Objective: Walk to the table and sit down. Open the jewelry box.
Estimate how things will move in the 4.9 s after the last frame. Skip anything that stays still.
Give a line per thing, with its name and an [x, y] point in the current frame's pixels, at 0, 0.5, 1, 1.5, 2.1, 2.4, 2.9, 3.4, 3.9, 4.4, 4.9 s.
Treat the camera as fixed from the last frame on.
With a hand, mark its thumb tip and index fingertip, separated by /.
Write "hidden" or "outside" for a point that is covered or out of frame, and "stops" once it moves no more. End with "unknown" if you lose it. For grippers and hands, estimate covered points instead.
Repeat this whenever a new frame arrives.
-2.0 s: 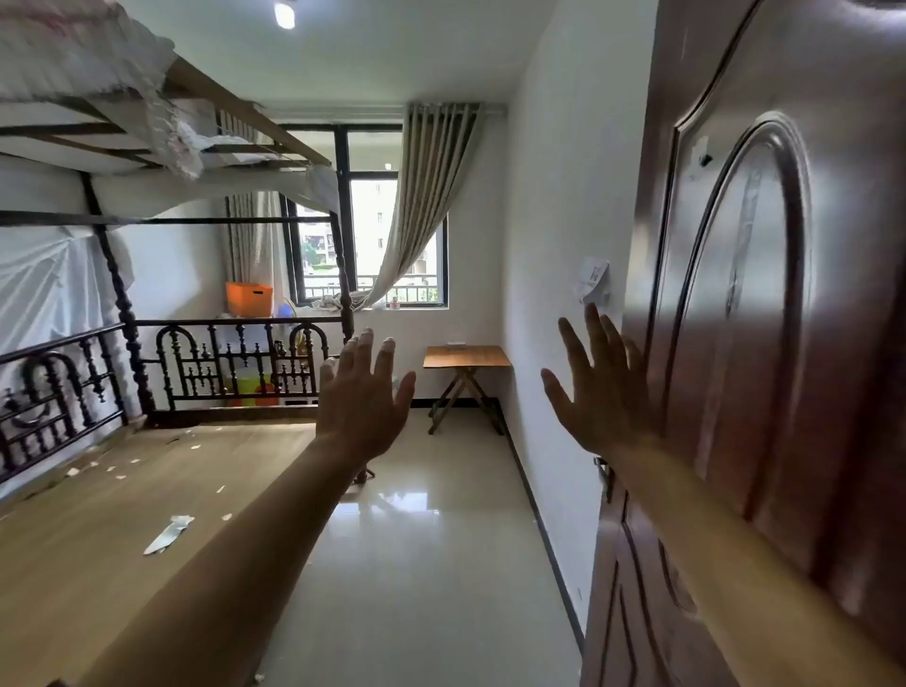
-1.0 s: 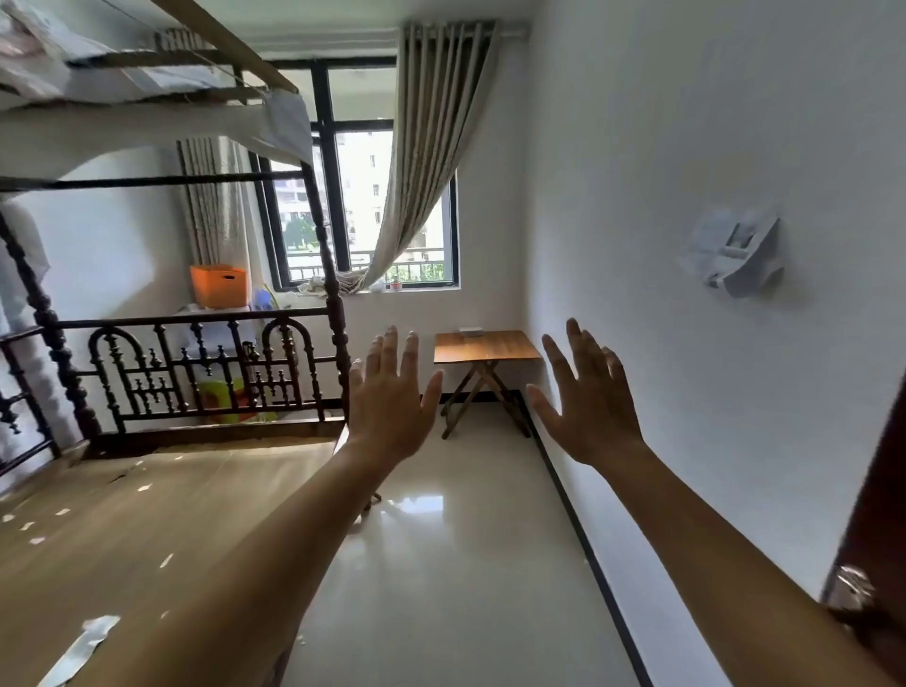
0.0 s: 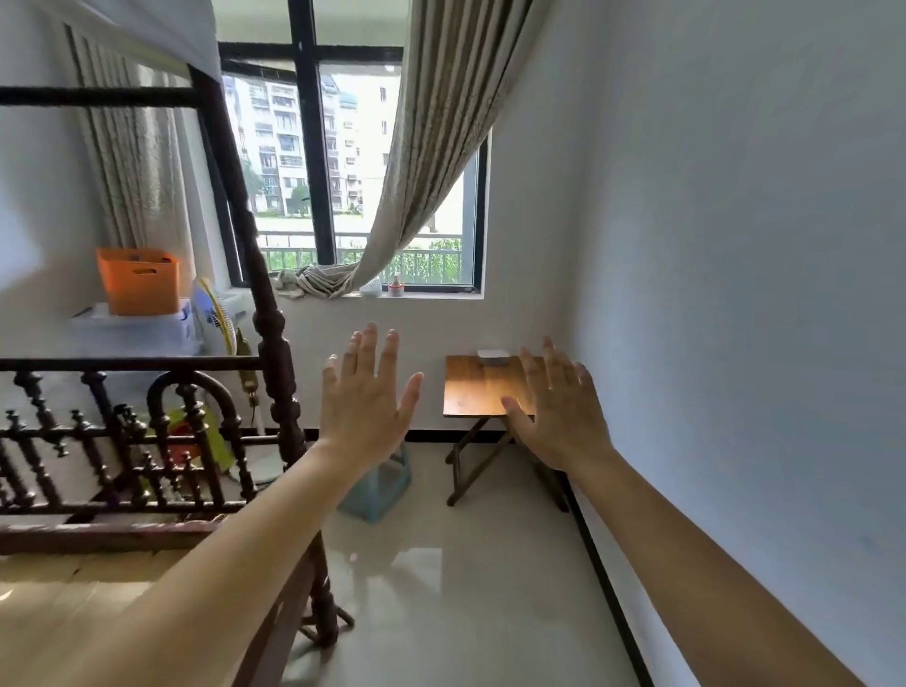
clear jewelry box with white lid: [493, 357] [493, 357] [493, 357] [493, 357] [493, 357] [493, 357] [493, 357] [493, 357] [493, 355] [489, 364] [481, 373]
left hand: [418, 377]/[390, 334] [438, 292]/[423, 273] [402, 274]/[393, 265] [434, 275]/[430, 266] [491, 285]/[493, 280] [503, 326]/[508, 324] [492, 377]/[499, 376] [477, 376]/[485, 376] [488, 361]/[494, 353] [478, 369]/[487, 366] [470, 370]/[482, 369]
right hand: [507, 399]/[525, 351] [483, 300]/[496, 278] [429, 286]/[438, 269] [459, 285]/[469, 272] [510, 294]/[523, 287] [518, 335]/[532, 333] [500, 384]/[513, 388] [481, 383]/[494, 386] [478, 383]/[490, 386] [478, 384]/[491, 387] [475, 384]/[487, 378]

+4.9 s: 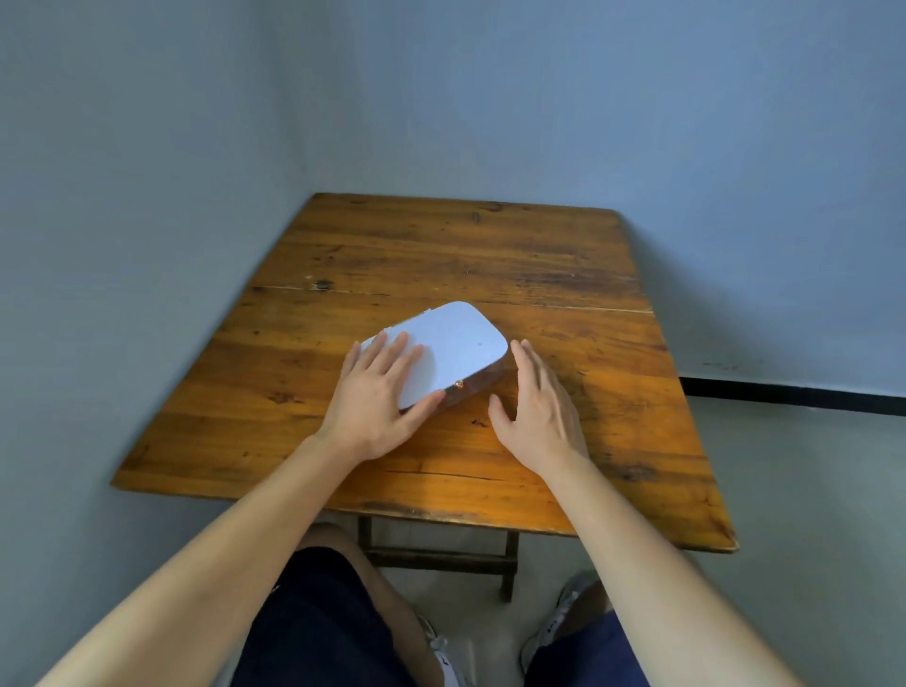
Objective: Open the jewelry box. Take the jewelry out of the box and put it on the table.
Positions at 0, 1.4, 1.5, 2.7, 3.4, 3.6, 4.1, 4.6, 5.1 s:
clear jewelry box with white lid: [442, 354] [387, 324] [391, 328] [369, 344] stops
chunky silver chain necklace: hidden [396, 340] [396, 340] [386, 349] [397, 351] [387, 343] [355, 320] [522, 303] [538, 425]
gold necklace with red pendant: hidden [437, 333] [437, 333] hidden hidden hidden [443, 321] [583, 354] [618, 439]
left hand: [438, 386]/[419, 344] [366, 285]/[305, 266] [366, 298]/[329, 293] [399, 341]/[393, 334] [391, 342]/[394, 342] [383, 341]/[385, 340] [354, 283]/[357, 287] [522, 255]/[525, 261] [536, 407]/[536, 404]
right hand: [493, 394]/[519, 339] [432, 338]/[455, 297] [432, 343]/[458, 301] [431, 337]/[430, 323] [420, 339]/[423, 336] [418, 326]/[421, 331] [460, 276]/[460, 278] [610, 303]/[609, 303] [629, 408]/[623, 405]

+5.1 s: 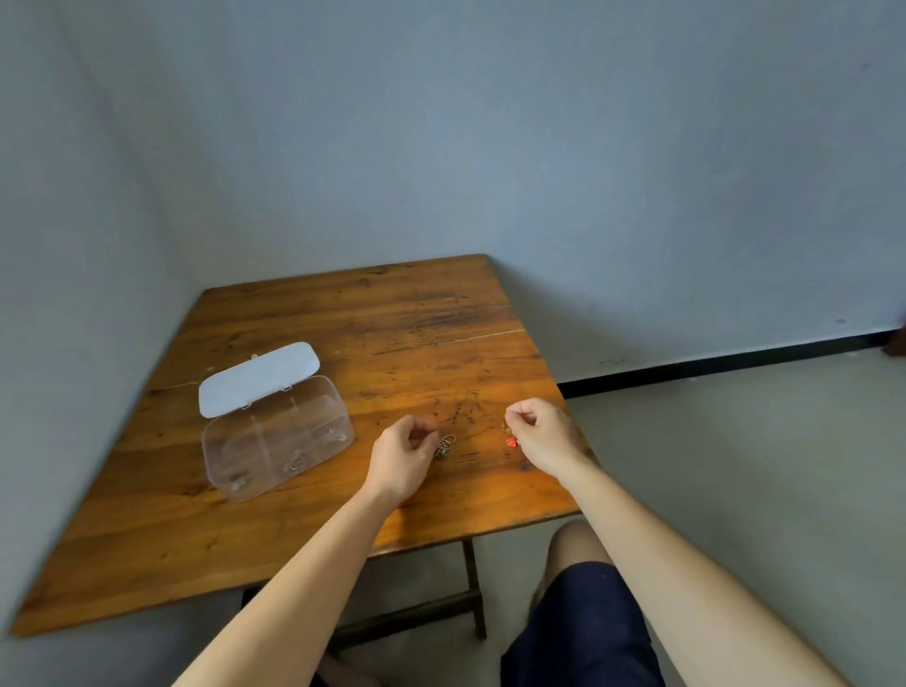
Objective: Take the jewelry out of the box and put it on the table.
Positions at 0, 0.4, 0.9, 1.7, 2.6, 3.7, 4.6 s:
silver necklace with round pendant: [296, 462] [296, 462] hidden hidden hidden [318, 350] [438, 390]
small silver chain: [334, 435] [334, 435] [334, 435] hidden hidden [398, 340] [487, 378]
left hand: [436, 431]/[437, 429] [389, 416]/[388, 404] [266, 434]/[261, 420] [314, 459]/[308, 435] [306, 465]/[304, 436] [326, 356]/[318, 342] [437, 392]/[436, 377]
right hand: [512, 411]/[509, 410] [476, 404]/[471, 400] [339, 429]/[336, 400] [323, 457]/[322, 428] [326, 459]/[339, 439] [400, 341]/[400, 341] [489, 382]/[490, 376]

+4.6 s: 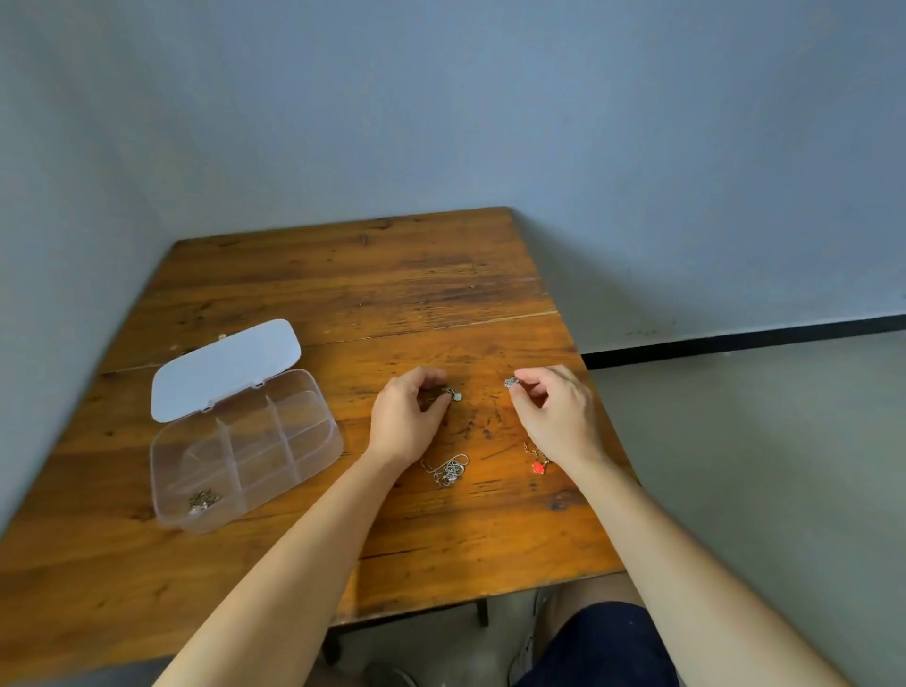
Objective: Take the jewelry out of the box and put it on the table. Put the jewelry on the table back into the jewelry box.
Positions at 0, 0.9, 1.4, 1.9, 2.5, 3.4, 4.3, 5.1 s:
dark chain with white pendant: [202, 501] hidden hidden hidden hidden hidden [405, 384] [402, 382]
left hand: [448, 395]/[447, 375] [219, 474]/[216, 467] [237, 517]/[239, 481] [228, 521]/[224, 497] [226, 524]/[230, 499] [343, 388]/[340, 375] [420, 393]/[398, 359] [441, 477]/[423, 434]
right hand: [514, 385]/[515, 376] [297, 466]/[299, 408] [297, 494]/[298, 421] [296, 492]/[295, 423] [295, 492]/[294, 422] [417, 458]/[458, 381] [434, 454]/[474, 387] [536, 448]/[523, 430]

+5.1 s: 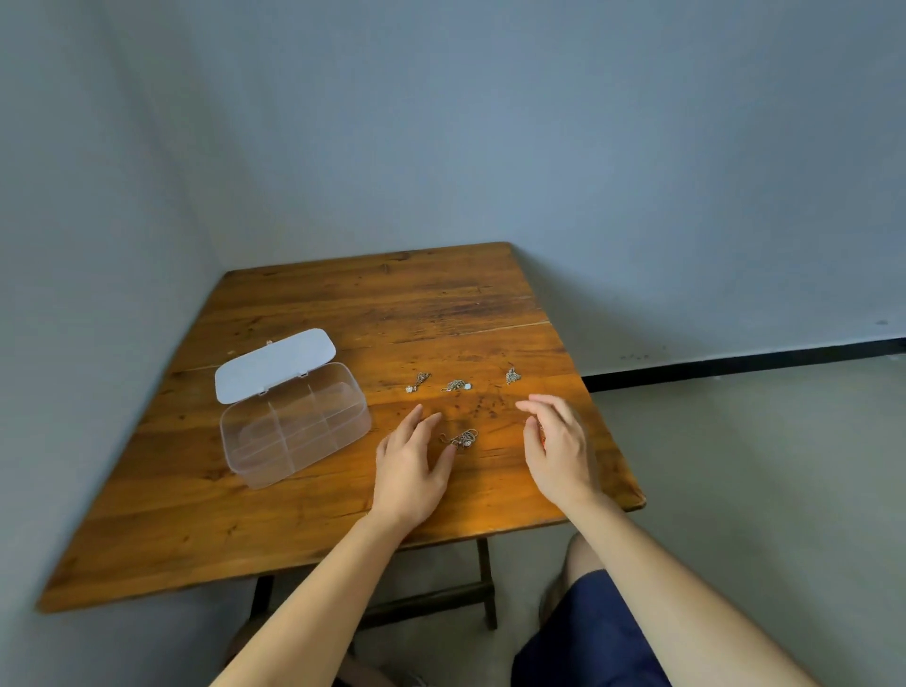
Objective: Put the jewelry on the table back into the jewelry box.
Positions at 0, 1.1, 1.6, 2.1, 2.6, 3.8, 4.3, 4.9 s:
chunky silver chain necklace: [463, 439] [463, 436] [411, 438] [357, 439] [300, 441] stops
gold necklace with red pendant: hidden hidden hidden [342, 386] [328, 410] stops
left hand: [455, 442]/[440, 411] [458, 435]/[454, 431] [365, 403]/[363, 400] [281, 412]/[279, 408] [300, 424]/[294, 413] [458, 386]/[454, 383] [401, 374]/[404, 370] [248, 405]/[247, 399]
right hand: [531, 420]/[521, 406] [527, 428]/[532, 429] [451, 400]/[457, 397] [321, 353]/[329, 352] [348, 390]/[349, 388] [511, 379]/[510, 381] [500, 363]/[497, 361] [328, 359]/[329, 354]

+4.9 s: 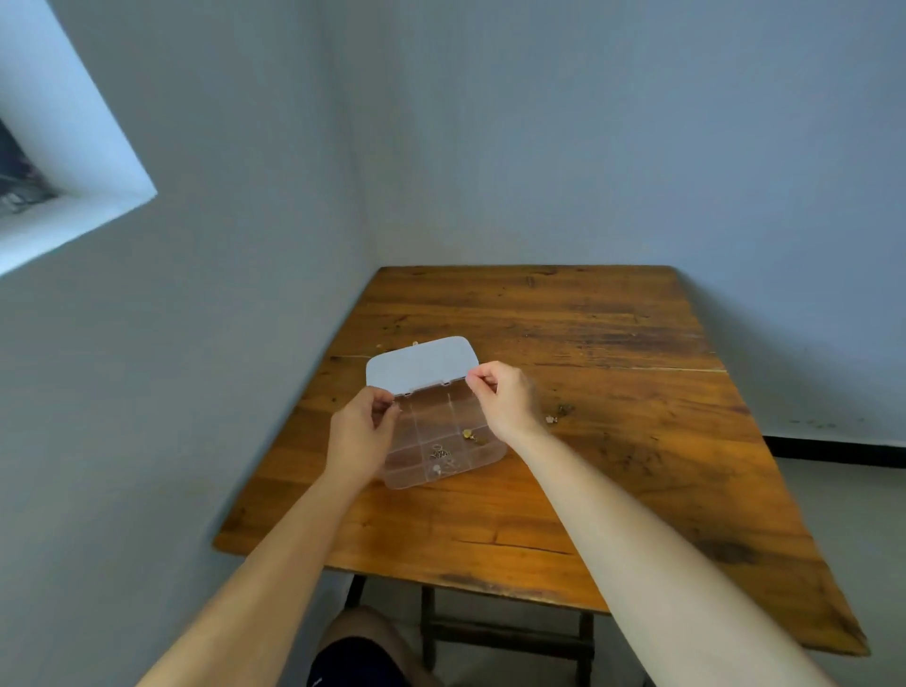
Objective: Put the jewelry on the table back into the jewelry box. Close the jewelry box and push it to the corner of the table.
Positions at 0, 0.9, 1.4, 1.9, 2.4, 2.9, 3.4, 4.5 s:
clear jewelry box with white lid: [435, 415] [435, 415] [435, 415] [435, 415] [435, 415] [435, 415] [392, 406] [412, 416]
dark chain with white pendant: [556, 415] [556, 415] [564, 409] [623, 350] stops
left hand: [395, 407]/[394, 400] [546, 460]/[548, 442] [522, 435]/[516, 420] [549, 385]/[541, 370] [548, 388]/[541, 374] [507, 353]/[500, 343] [357, 382]/[318, 380] [360, 363]/[320, 355]
right hand: [474, 374]/[473, 369] [582, 418]/[589, 403] [558, 405]/[566, 401] [619, 349]/[626, 350] [601, 359]/[642, 333] [557, 380]/[585, 349] [414, 433]/[452, 384] [439, 475]/[501, 391]

